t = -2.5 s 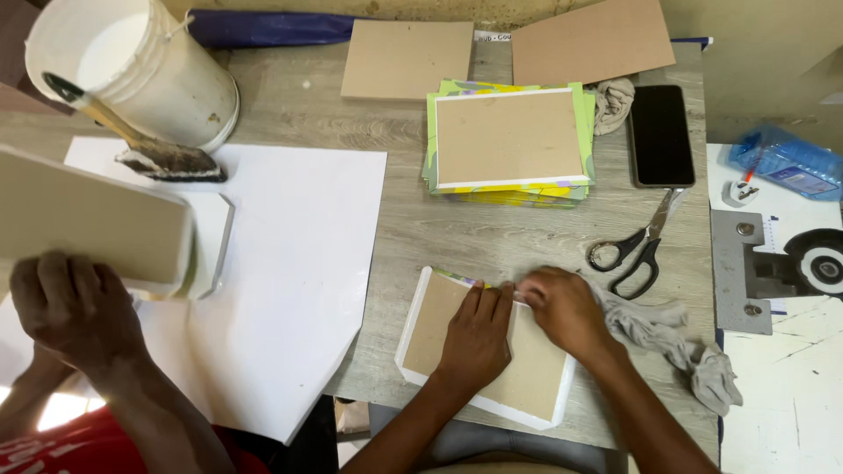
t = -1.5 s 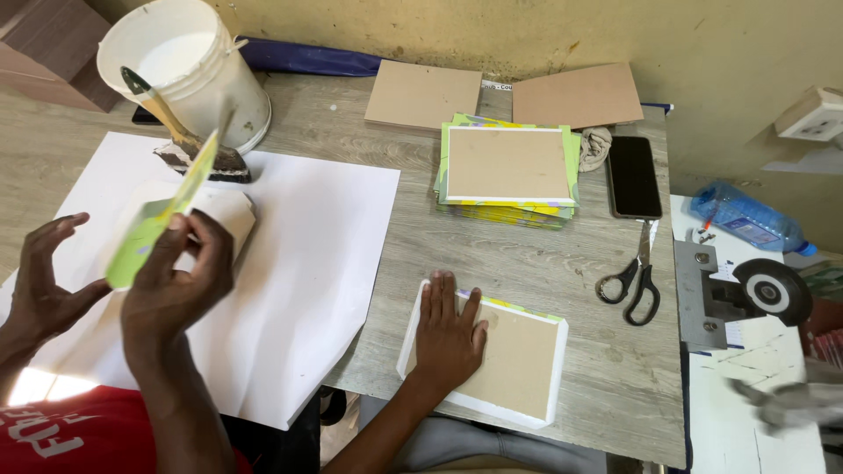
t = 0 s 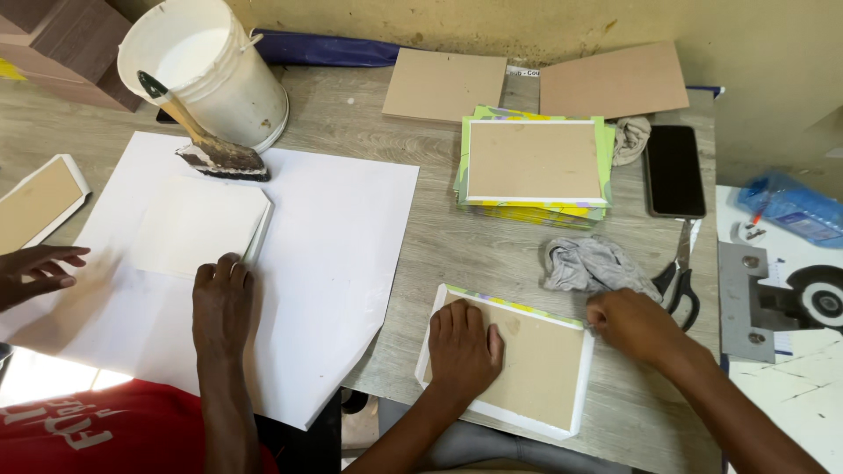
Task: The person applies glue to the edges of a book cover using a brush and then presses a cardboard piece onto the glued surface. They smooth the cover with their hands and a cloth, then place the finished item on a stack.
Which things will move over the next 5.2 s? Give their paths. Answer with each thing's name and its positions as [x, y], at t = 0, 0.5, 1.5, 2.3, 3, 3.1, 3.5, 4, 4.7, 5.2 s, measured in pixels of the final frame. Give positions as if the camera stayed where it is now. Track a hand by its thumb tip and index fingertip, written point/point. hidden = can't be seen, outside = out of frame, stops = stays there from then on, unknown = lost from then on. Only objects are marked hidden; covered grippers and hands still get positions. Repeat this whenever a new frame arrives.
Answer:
cardboard book cover with green and yellow paper edges: [504, 361] [507, 361] [516, 357] [473, 382] [506, 350] [499, 322] [498, 329] [501, 352] stops
long grey cloth rag: [595, 267] [610, 275] [610, 275] [610, 275] [610, 275] [610, 275] [610, 275] [610, 250] [582, 241] [566, 246]
left hand: [492, 326]/[477, 325] [494, 327]/[475, 301] [477, 329]/[459, 305] [452, 340]/[478, 322] [455, 292]/[465, 277] [453, 272]/[460, 262] [498, 307]/[513, 278] [501, 326]/[524, 304] [504, 324]/[511, 313] [492, 322]/[486, 289]
right hand: [607, 326]/[608, 335] [510, 298]/[509, 287] [517, 291]/[523, 310] [592, 297]/[598, 276] [551, 331]/[555, 305] [543, 306]/[551, 284] [539, 312]/[543, 292] [615, 320]/[614, 305] [526, 302]/[522, 307] [525, 307]/[521, 312]

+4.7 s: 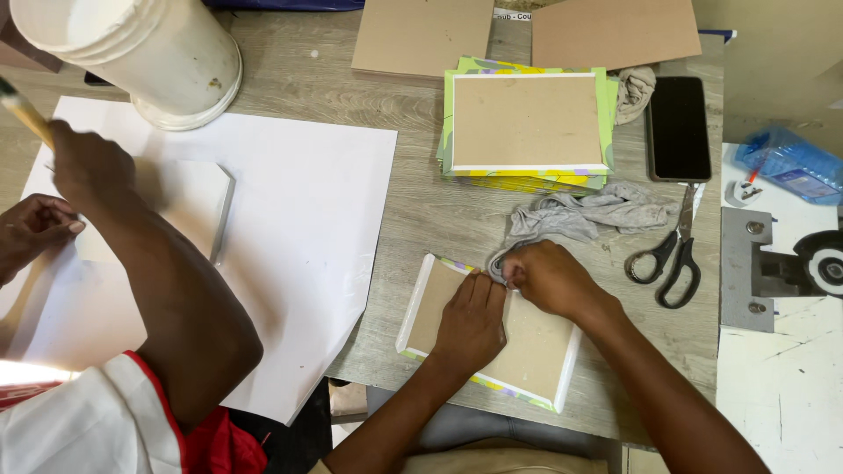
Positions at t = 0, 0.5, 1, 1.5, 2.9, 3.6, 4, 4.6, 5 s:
cardboard book cover with green and yellow paper edges: [490, 332] [486, 338] [482, 342] [486, 341] [565, 432] [571, 436] [566, 437] [560, 455] [475, 460]
long grey cloth rag: [580, 220] [563, 224] [522, 237] [578, 264] [610, 239] stops
left hand: [492, 305]/[499, 293] [481, 306]/[473, 271] [474, 309]/[464, 293] [464, 312]/[460, 308] [505, 348]/[516, 359] [538, 348]/[528, 372] [436, 396]/[506, 374] [555, 414]/[555, 404] [541, 395]/[544, 395]
right hand: [516, 281]/[511, 286] [515, 287]/[511, 293] [434, 257]/[434, 263] [629, 309]/[606, 324] [525, 345]/[517, 357] [544, 361]/[540, 380] [627, 327]/[606, 334] [571, 439]/[556, 410] [567, 390]/[572, 399]

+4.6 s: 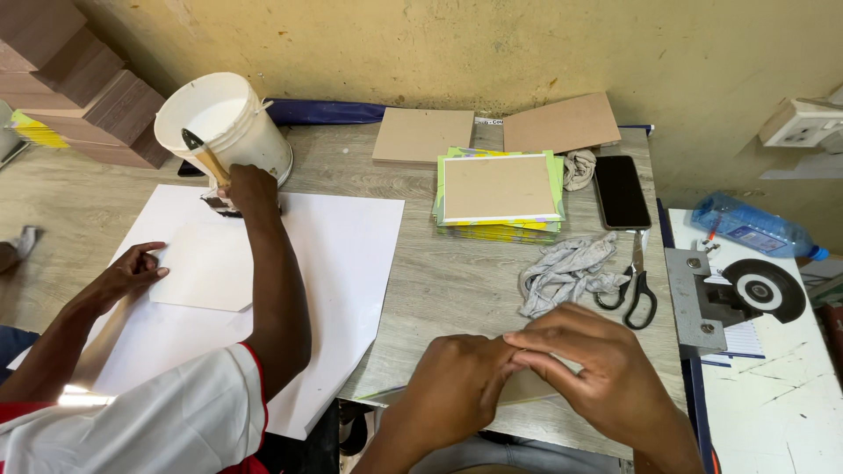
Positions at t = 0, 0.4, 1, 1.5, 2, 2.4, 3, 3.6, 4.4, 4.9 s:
cardboard book cover with green and yellow paper edges: [514, 386] [459, 420] [475, 387] [465, 347] [460, 358] [467, 347] [457, 358] [438, 365] stops
long grey cloth rag: [569, 273] [569, 273] [569, 273] [569, 273] [569, 273] [569, 273] [569, 273] [529, 267] [483, 257] [478, 251]
left hand: [513, 366]/[515, 362] [509, 367]/[513, 369] [459, 326]/[456, 337] [414, 287]/[432, 300] [418, 290]/[437, 293] [438, 303]/[437, 282] [459, 307]/[461, 280] [455, 331]/[470, 313] [445, 327]/[455, 321] [437, 327]/[452, 325]
right hand: [515, 362]/[502, 336] [529, 362]/[531, 365] [530, 330]/[516, 314] [533, 288]/[519, 301] [503, 291]/[497, 300] [500, 282]/[493, 286] [462, 319]/[477, 293] [481, 298]/[479, 291] [468, 306]/[466, 313] [454, 292]/[455, 299]

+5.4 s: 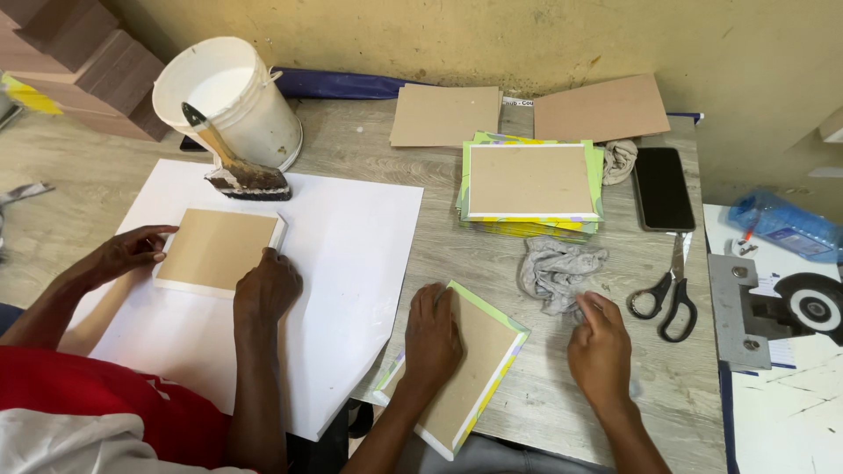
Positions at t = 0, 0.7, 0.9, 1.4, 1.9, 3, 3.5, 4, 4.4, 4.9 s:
cardboard book cover with green and yellow paper edges: [452, 369] [452, 372] [451, 373] [482, 366] [506, 383] [522, 457] [500, 464] [490, 457] [482, 424] [499, 405]
long grey cloth rag: [558, 271] [562, 289] stops
left hand: [443, 322]/[449, 290] [451, 316]/[445, 294] [447, 310]/[440, 292] [435, 286]/[414, 329] [426, 319]/[461, 328] [522, 417]/[535, 405] [510, 424]/[518, 420] [506, 379]/[500, 406] [443, 341]/[434, 367] [411, 333]/[452, 363]
right hand: [590, 327]/[578, 297] [529, 325]/[545, 309] [506, 326]/[518, 331] [549, 300]/[553, 331] [560, 315]/[545, 333] [536, 402]/[545, 398] [547, 411]/[555, 420] [524, 403]/[503, 385] [562, 399]/[549, 356] [562, 384]/[545, 394]

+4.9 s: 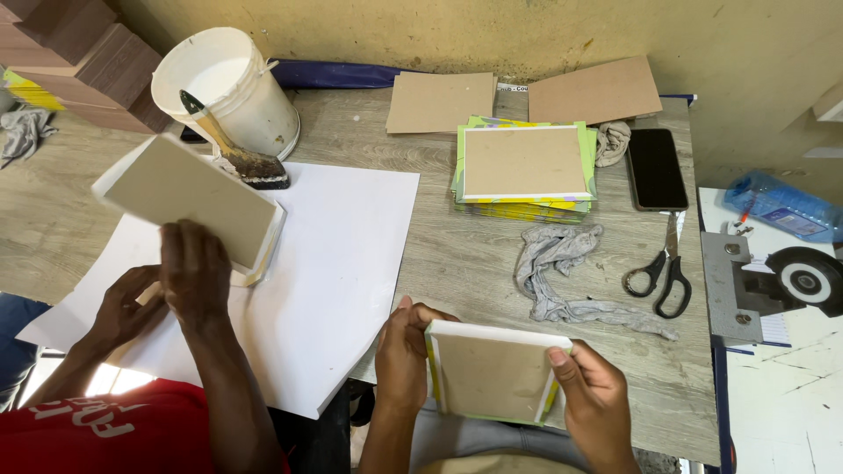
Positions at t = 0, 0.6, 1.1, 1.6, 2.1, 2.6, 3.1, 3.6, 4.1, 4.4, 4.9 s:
cardboard book cover with green and yellow paper edges: [493, 373] [550, 425] [551, 425] [542, 406] [488, 393] [479, 353] [486, 344] [477, 360] [480, 361] [477, 367] [475, 368]
long grey cloth rag: [556, 270] [556, 270] [556, 270] [556, 270] [556, 270] [556, 270] [556, 270] [551, 258] [504, 252] [479, 233] [471, 234]
left hand: [406, 306]/[446, 333] [533, 369]/[530, 366] [545, 355]/[534, 362] [493, 356]/[531, 362] [440, 330]/[427, 361] [464, 310]/[462, 276] [501, 304]/[507, 269] [494, 325]/[508, 302] [475, 322]/[485, 307] [470, 325]/[483, 318] [473, 327]/[482, 316]
right hand: [554, 352]/[538, 363] [539, 375]/[538, 380] [542, 369]/[535, 383] [574, 370]/[572, 383] [546, 329]/[535, 337] [528, 286]/[523, 283] [515, 315]/[519, 280] [608, 313]/[607, 296] [547, 312]/[543, 321] [470, 271]/[462, 280] [480, 290]/[469, 294]

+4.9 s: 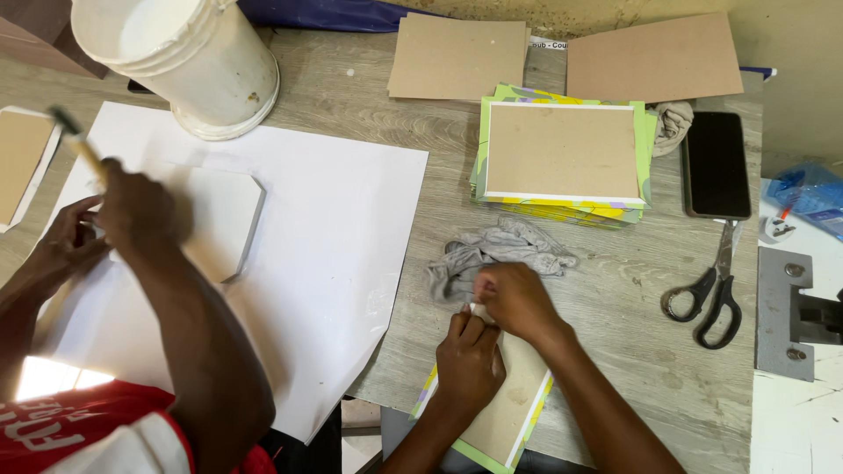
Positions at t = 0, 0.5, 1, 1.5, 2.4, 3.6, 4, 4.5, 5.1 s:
cardboard book cover with green and yellow paper edges: [485, 392] [493, 390] [493, 390] [494, 393] [548, 431] [490, 359] [538, 295] [534, 298] [542, 333]
long grey cloth rag: [498, 257] [531, 286] [606, 334] [652, 346] outside stops
left hand: [484, 343]/[495, 333] [475, 340]/[491, 327] [478, 330]/[479, 295] [488, 322]/[478, 293] [477, 328]/[475, 378] [373, 326]/[400, 312] [531, 414]/[535, 422] [524, 402]/[527, 417] [558, 452]/[572, 458]
right hand: [494, 301]/[481, 304] [579, 334]/[573, 338] [562, 355]/[559, 337] [579, 316]/[597, 302] [671, 336]/[595, 348] [597, 393]/[570, 402] [628, 361]/[618, 401] [622, 369]/[611, 402] [665, 363]/[623, 381]

